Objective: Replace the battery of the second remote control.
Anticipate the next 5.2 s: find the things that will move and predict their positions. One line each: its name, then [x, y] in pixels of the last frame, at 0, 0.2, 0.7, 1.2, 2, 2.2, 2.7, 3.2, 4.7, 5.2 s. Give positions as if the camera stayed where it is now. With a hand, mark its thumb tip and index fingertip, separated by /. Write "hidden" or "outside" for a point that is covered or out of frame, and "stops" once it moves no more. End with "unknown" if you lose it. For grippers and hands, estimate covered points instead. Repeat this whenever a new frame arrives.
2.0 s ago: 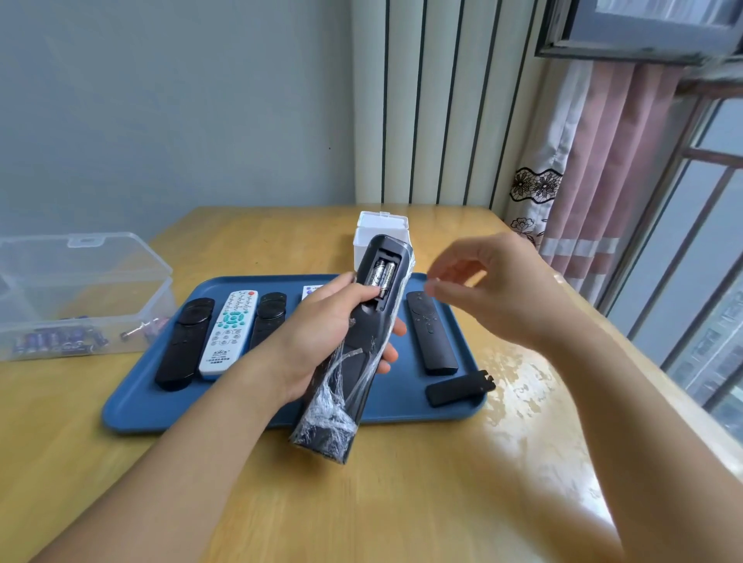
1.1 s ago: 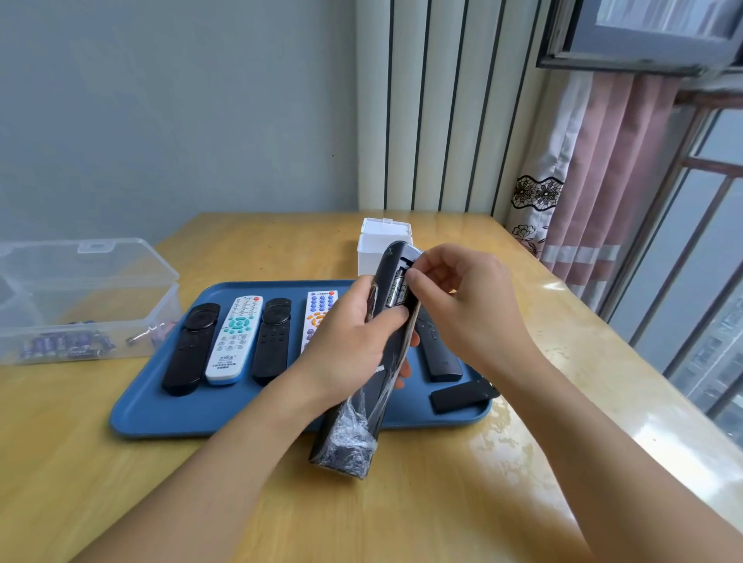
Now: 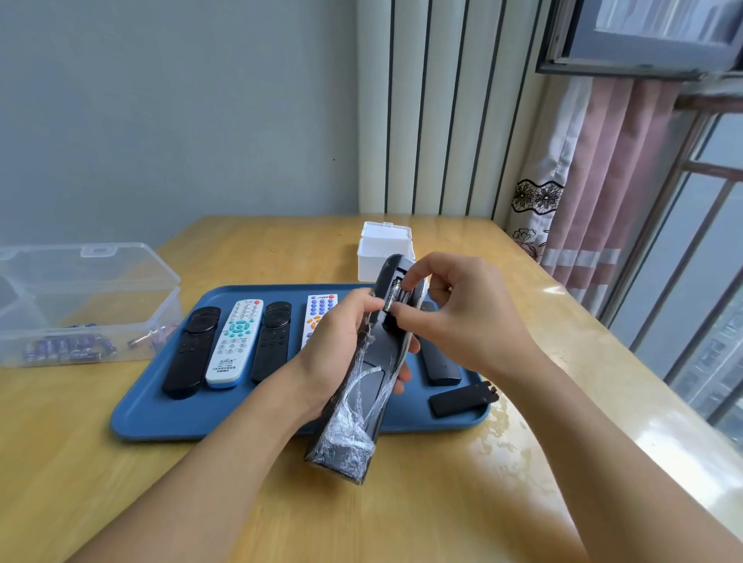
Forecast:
long black remote in plastic wrap: [368, 366] [369, 373] [367, 386] [369, 389] [375, 385] [372, 378] [369, 369] [372, 362] [305, 327] [219, 309]
silver and black battery: [392, 295] [398, 303] [402, 321] hidden hidden hidden hidden hidden [389, 250] hidden
left hand: [382, 303]/[419, 325] [380, 289]/[422, 327] [389, 299]/[406, 346] [384, 296]/[400, 342] [397, 296]/[402, 334] [392, 293]/[393, 328] [374, 303]/[394, 321] [374, 298]/[391, 313] [301, 268]/[338, 304] [195, 246]/[210, 265]
right hand: [396, 306]/[409, 296] [400, 314]/[419, 306] [398, 330]/[422, 324] [399, 335]/[405, 324] [401, 331]/[398, 323] [396, 321]/[384, 310] [391, 312]/[376, 304] [390, 296]/[395, 282] [392, 244]/[379, 249] [275, 231]/[266, 237]

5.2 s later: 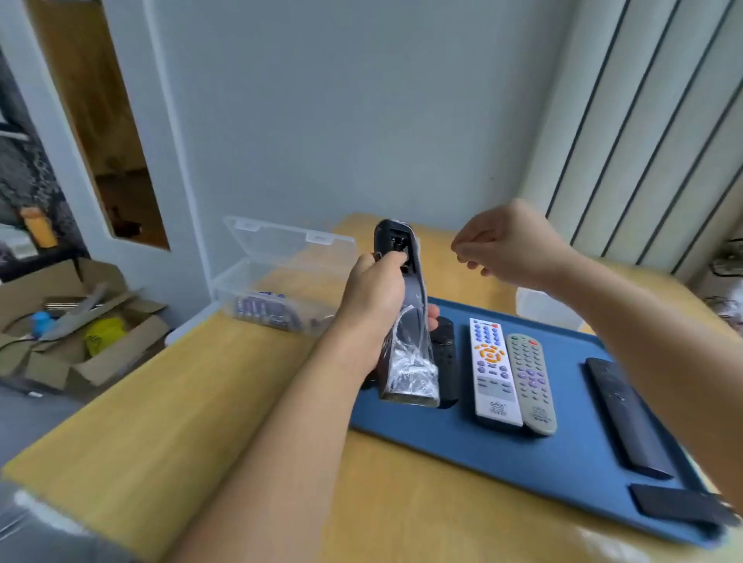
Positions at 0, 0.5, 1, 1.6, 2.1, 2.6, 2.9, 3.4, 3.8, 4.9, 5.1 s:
long black remote in plastic wrap: [406, 316] [223, 305] [252, 325] [253, 327] [265, 326] [522, 365] [541, 382] [544, 415] [539, 404] [544, 403] [538, 399]
copper-pink battery: [318, 320] [318, 320] [318, 320] [335, 303] [355, 283] [584, 337] [597, 338] [587, 339] [565, 327] stops
copper-pink battery: [332, 323] [332, 323] [332, 323] [347, 298] [365, 269] hidden hidden hidden hidden [610, 330] [607, 334]
left hand: [404, 252]/[404, 271] [239, 251]/[249, 258] [262, 279]/[262, 280] [260, 280]/[261, 281] [273, 276]/[280, 283] [567, 317]/[553, 322] [594, 353]/[571, 339] [553, 333]/[596, 379] [565, 339]/[565, 350] [573, 328]/[573, 355] [565, 331]/[569, 354]
right hand: [467, 250]/[457, 254] [329, 278]/[304, 278] [334, 299]/[315, 306] [331, 290]/[324, 307] [359, 272]/[346, 281] [583, 323]/[572, 322] [603, 317]/[602, 339] [591, 316]/[605, 334] [575, 329]/[574, 337] [627, 324]/[601, 313] [623, 316]/[600, 308]

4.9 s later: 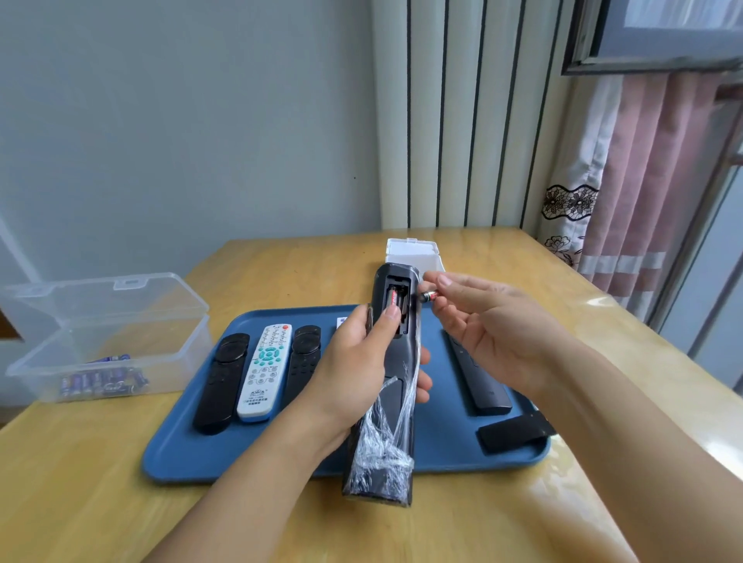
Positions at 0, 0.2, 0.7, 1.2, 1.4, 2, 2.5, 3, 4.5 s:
long black remote in plastic wrap: [390, 383] [388, 383] [399, 394] [405, 402] [405, 400] [394, 412] [431, 407] [449, 424] [456, 405]
long black battery cover: [514, 432] [514, 432] [514, 432] [514, 432] [514, 432] [514, 432] [514, 432] [536, 434] [439, 308]
copper-pink battery: [391, 303] [391, 302] [405, 312] [405, 321] [402, 322] [393, 324] [420, 313] [435, 328] hidden
copper-pink battery: [427, 296] [425, 301] [419, 308] [412, 315] [409, 318] [401, 326] [431, 312] [445, 327] hidden
left hand: [395, 304]/[409, 329] [393, 309]/[407, 329] [396, 310]/[414, 327] [416, 318]/[420, 329] [421, 313]/[420, 324] [406, 327]/[407, 338] [428, 322]/[435, 333] [443, 335]/[448, 346] [464, 325]/[447, 320]
right hand: [437, 287]/[423, 282] [430, 281]/[421, 278] [411, 285]/[435, 289] [404, 295]/[419, 296] [410, 285]/[421, 290] [407, 323]/[403, 321] [478, 401]/[513, 386] [542, 433]/[534, 411] [458, 322]/[438, 319]

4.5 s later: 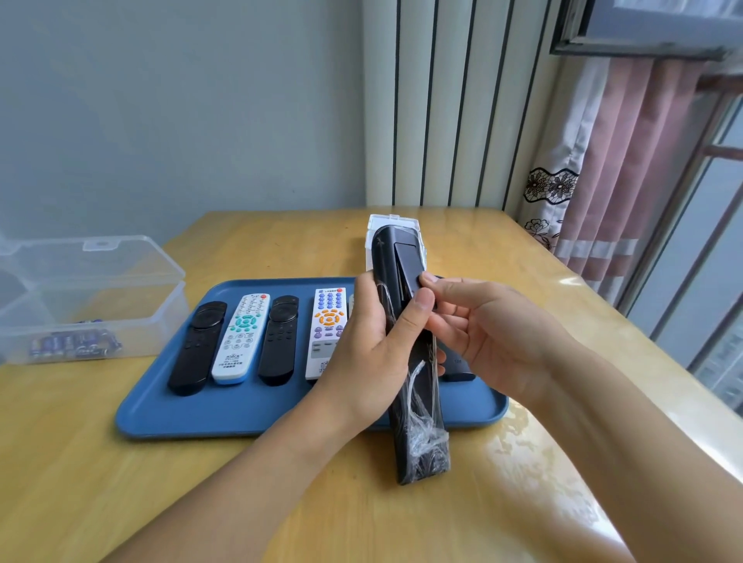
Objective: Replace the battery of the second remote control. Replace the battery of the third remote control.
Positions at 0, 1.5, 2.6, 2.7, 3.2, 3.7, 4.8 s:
long black remote in plastic wrap: [416, 358] [412, 358] [405, 343] [404, 345] [410, 347] stops
long black battery cover: [410, 274] [436, 272] hidden hidden hidden hidden hidden
rounded grey remote with dark back: hidden [367, 331] [367, 331] [367, 331] [365, 331] [362, 297] [375, 323]
left hand: [432, 289]/[418, 287] [435, 303]/[439, 302] [369, 329]/[359, 317] [366, 327]/[359, 318] [340, 329]/[342, 322] [338, 328]/[338, 315] [376, 301]/[413, 309]
right hand: [426, 286]/[410, 285] [432, 277]/[432, 262] [414, 399]/[424, 357] [405, 409]/[426, 361] [339, 394]/[352, 335] [372, 324]/[368, 308] [381, 315]/[405, 248]

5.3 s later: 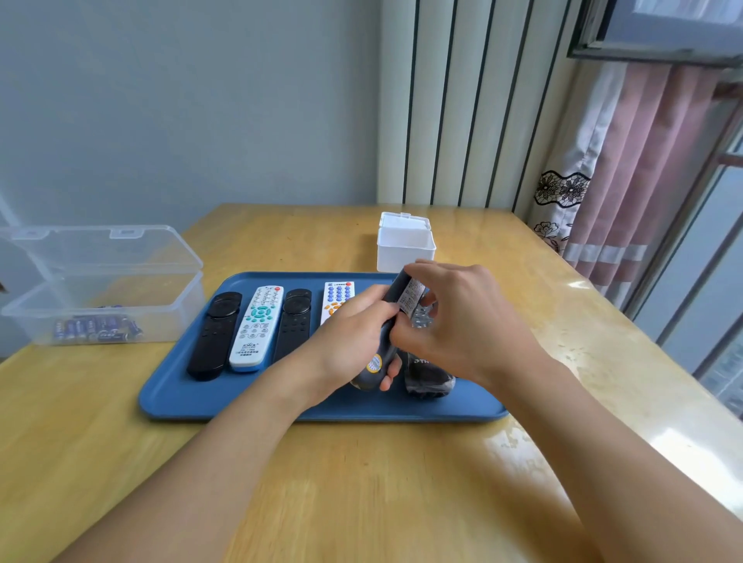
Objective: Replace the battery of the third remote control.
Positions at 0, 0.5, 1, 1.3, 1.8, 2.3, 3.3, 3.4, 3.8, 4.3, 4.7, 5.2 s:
rounded grey remote with dark back: [387, 331] [384, 318] [382, 315] [389, 319] [388, 313] [380, 313] [380, 323] [381, 326] [384, 331] [379, 333] [366, 311] [341, 300]
small dark battery cover with label: [412, 298] [424, 268] [445, 275] [437, 283] [438, 282] [467, 311] hidden hidden hidden hidden [469, 313] hidden
purple battery: hidden [400, 285] [398, 280] [402, 286] [399, 295] [431, 263] hidden hidden hidden hidden hidden hidden
purple battery: hidden [392, 283] [390, 278] [395, 283] [393, 294] [391, 276] [394, 291] [399, 294] [402, 301] [402, 298] [419, 263] [412, 225]
left hand: [395, 308]/[412, 317] [392, 291]/[406, 296] [392, 291]/[401, 286] [403, 297]/[408, 290] [397, 301]/[408, 291] [391, 291]/[398, 294] [386, 262]/[411, 300] [389, 264]/[415, 307] [392, 277]/[406, 325] [386, 269]/[418, 316] [362, 255]/[395, 292] [335, 249]/[361, 280]
right hand: [401, 314]/[410, 306] [421, 279]/[432, 272] [413, 262]/[415, 273] [412, 269]/[405, 268] [403, 268]/[416, 283] [431, 262]/[428, 258] [396, 295]/[407, 282] [397, 304]/[405, 282] [397, 315]/[396, 291] [424, 284]/[399, 293] [428, 273]/[424, 258] [410, 214]/[405, 225]

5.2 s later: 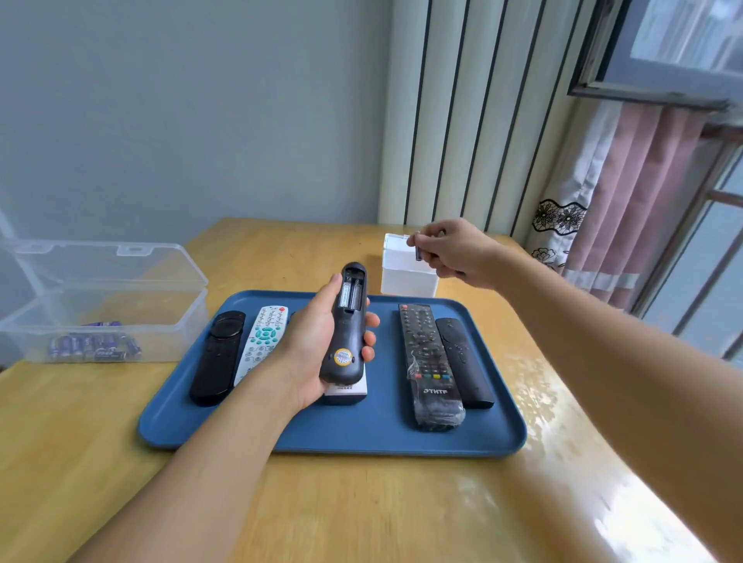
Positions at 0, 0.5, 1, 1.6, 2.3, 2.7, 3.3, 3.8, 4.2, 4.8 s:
rounded grey remote with dark back: [348, 324] [336, 320] [214, 290] [30, 344] [16, 354] outside outside outside outside outside
purple battery: hidden hidden hidden hidden hidden hidden [132, 321] [122, 320] [96, 321] [61, 327]
clear plastic box with hinged lid: [107, 310] [107, 310] [107, 310] [107, 310] [107, 310] [107, 310] [107, 310] [102, 321] [97, 323] [94, 320]
left hand: [346, 275]/[370, 306] [332, 272]/[357, 301] [224, 245]/[238, 270] [40, 316]/[53, 322] outside/[30, 329] [44, 321]/[8, 326] [20, 311]/outside [25, 345]/outside [2, 348]/outside [4, 346]/outside
right hand: [418, 239]/[412, 250] [406, 251]/[400, 260] [253, 253]/[265, 280] [122, 303]/[121, 310] [135, 349]/[117, 322] [146, 326]/[129, 322] [151, 321]/[130, 320] [119, 334]/[93, 329] [80, 338]/[53, 317] [68, 333]/[38, 339]

